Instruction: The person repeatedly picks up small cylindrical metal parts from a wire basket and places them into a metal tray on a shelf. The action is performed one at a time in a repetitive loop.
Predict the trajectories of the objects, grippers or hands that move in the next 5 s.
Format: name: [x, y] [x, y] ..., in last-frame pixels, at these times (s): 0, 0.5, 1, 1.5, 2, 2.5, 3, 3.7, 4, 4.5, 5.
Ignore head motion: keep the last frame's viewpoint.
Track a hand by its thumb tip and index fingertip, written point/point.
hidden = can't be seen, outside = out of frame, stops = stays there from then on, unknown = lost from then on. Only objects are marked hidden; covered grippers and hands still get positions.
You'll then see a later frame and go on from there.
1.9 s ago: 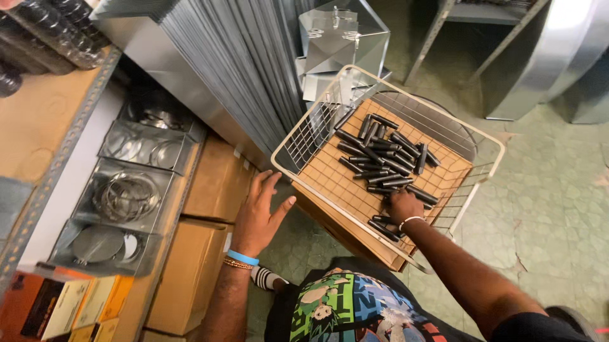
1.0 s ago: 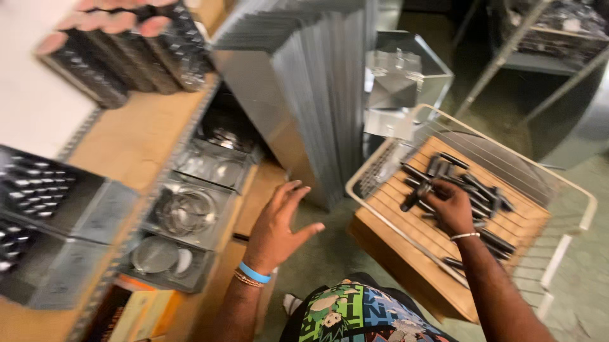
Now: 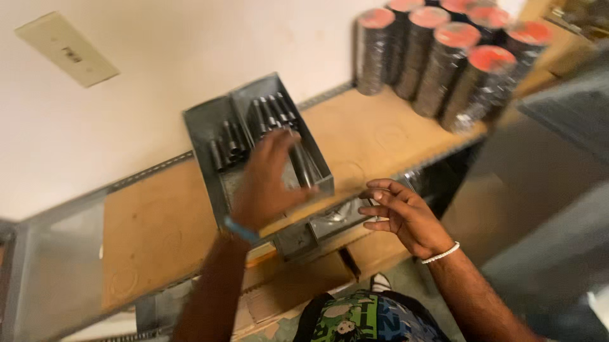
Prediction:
short black metal pipe: [301, 166] [269, 118] [224, 139] hidden hidden hidden hidden hidden hidden hidden hidden
short black metal pipe: hidden hidden hidden hidden hidden outside outside outside outside [314, 289] [266, 135]
left hand: [317, 187]/[300, 134] [280, 135]/[263, 101] [231, 158]/[218, 130] [229, 153]/[229, 133] [422, 297]/[441, 272] outside outside outside outside [326, 314]/[321, 247] [271, 152]/[268, 107]
right hand: [375, 195]/[367, 186] [372, 163]/[365, 163] [360, 174]/[354, 174] [409, 225]/[407, 222] outside outside outside outside outside [371, 287]/[365, 271] [367, 198]/[362, 195]

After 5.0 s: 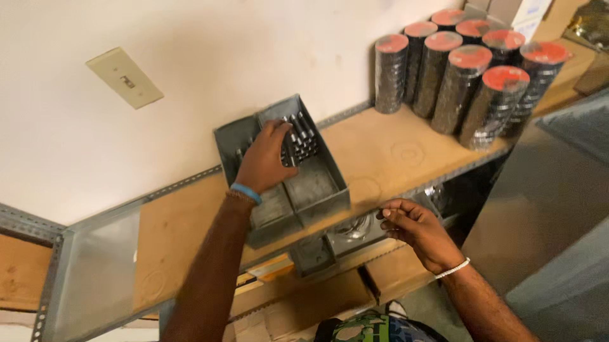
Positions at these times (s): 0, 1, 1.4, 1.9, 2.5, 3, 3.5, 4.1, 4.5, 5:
short black metal pipe: hidden hidden hidden hidden hidden outside outside [369, 289] [266, 156] [305, 120]
left hand: [294, 167]/[291, 125] [333, 169]/[337, 154] [440, 296]/[440, 278] outside outside outside outside [389, 324]/[374, 258] [284, 176]/[261, 134] [317, 137]/[309, 109]
right hand: [387, 214]/[382, 210] [425, 189]/[422, 184] [547, 329]/[550, 322] outside outside outside outside [399, 307]/[383, 291] [412, 211]/[406, 207] [407, 180]/[401, 177]

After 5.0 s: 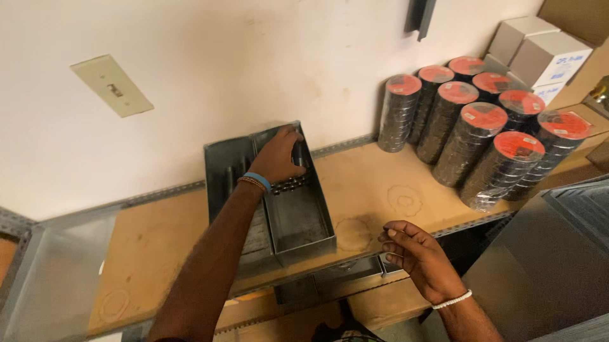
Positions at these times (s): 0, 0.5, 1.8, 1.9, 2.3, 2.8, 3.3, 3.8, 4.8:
short black metal pipe: hidden hidden outside outside outside outside outside [308, 288] hidden
left hand: [308, 172]/[304, 141] [314, 187]/[311, 163] outside outside outside outside outside [321, 315]/[318, 257] [285, 180]/[283, 147]
right hand: [393, 235]/[388, 229] [406, 247]/[401, 239] outside outside outside outside outside [343, 299]/[335, 282] [380, 244]/[376, 238]

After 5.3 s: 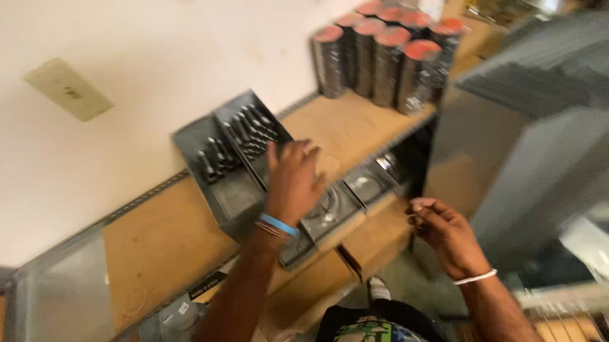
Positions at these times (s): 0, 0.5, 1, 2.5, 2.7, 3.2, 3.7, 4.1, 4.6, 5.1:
short black metal pipe: hidden hidden hidden outside [478, 338] [372, 262] [252, 130] [241, 126] hidden hidden
left hand: [319, 172]/[314, 150] [458, 281]/[459, 253] outside outside outside/[493, 315] [387, 298]/[378, 245] [264, 148]/[250, 115] [252, 143]/[240, 123] [284, 142]/[273, 125] [405, 227]/[401, 207]
right hand: [415, 209]/[410, 204] outside outside outside [478, 330]/[468, 317] [383, 268]/[371, 258] [365, 177]/[356, 177] [361, 163]/[352, 166] [368, 172]/[360, 173] [467, 253]/[462, 251]

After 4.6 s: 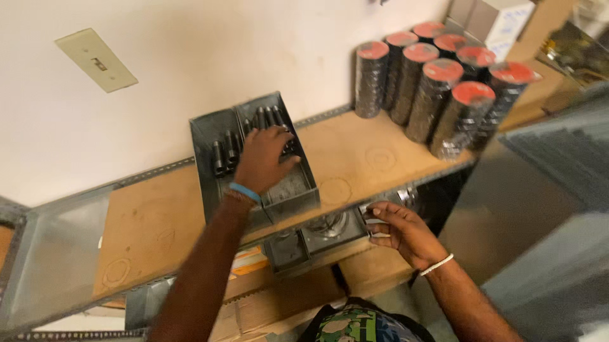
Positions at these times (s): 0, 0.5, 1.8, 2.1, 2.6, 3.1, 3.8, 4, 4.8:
short black metal pipe: hidden hidden outside outside outside [306, 218] [256, 128] hidden hidden
left hand: [296, 159]/[290, 137] [393, 293]/[395, 269] outside outside outside [316, 242]/[308, 185] [266, 151]/[259, 120] [270, 153]/[266, 119] [384, 289]/[389, 274]
right hand: [375, 213]/[368, 211] [460, 339]/[455, 333] outside outside outside [379, 269]/[375, 257] [371, 183]/[364, 181] [373, 186]/[368, 184] outside

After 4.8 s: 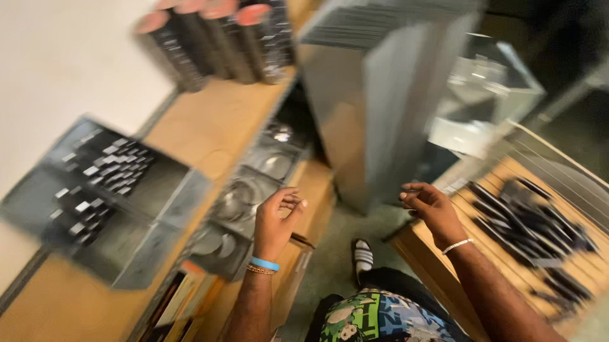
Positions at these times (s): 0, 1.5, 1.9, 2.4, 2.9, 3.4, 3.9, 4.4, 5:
short black metal pipe: hidden [517, 271] [479, 228] [325, 243] [133, 153] [109, 145] hidden hidden hidden
left hand: [305, 204]/[301, 191] [419, 238]/[403, 219] [410, 255]/[380, 208] [344, 260]/[314, 209] [171, 159]/[106, 134] [135, 154]/[102, 132] [132, 158]/[105, 133] [299, 209]/[291, 182] [429, 239]/[422, 212]
right hand: [401, 196]/[403, 188] [527, 279]/[520, 272] [475, 223]/[480, 209] [317, 226]/[312, 221] [269, 157]/[261, 161] [263, 144]/[258, 149] [292, 158]/[290, 158] [435, 203]/[438, 198] [540, 279]/[542, 264]

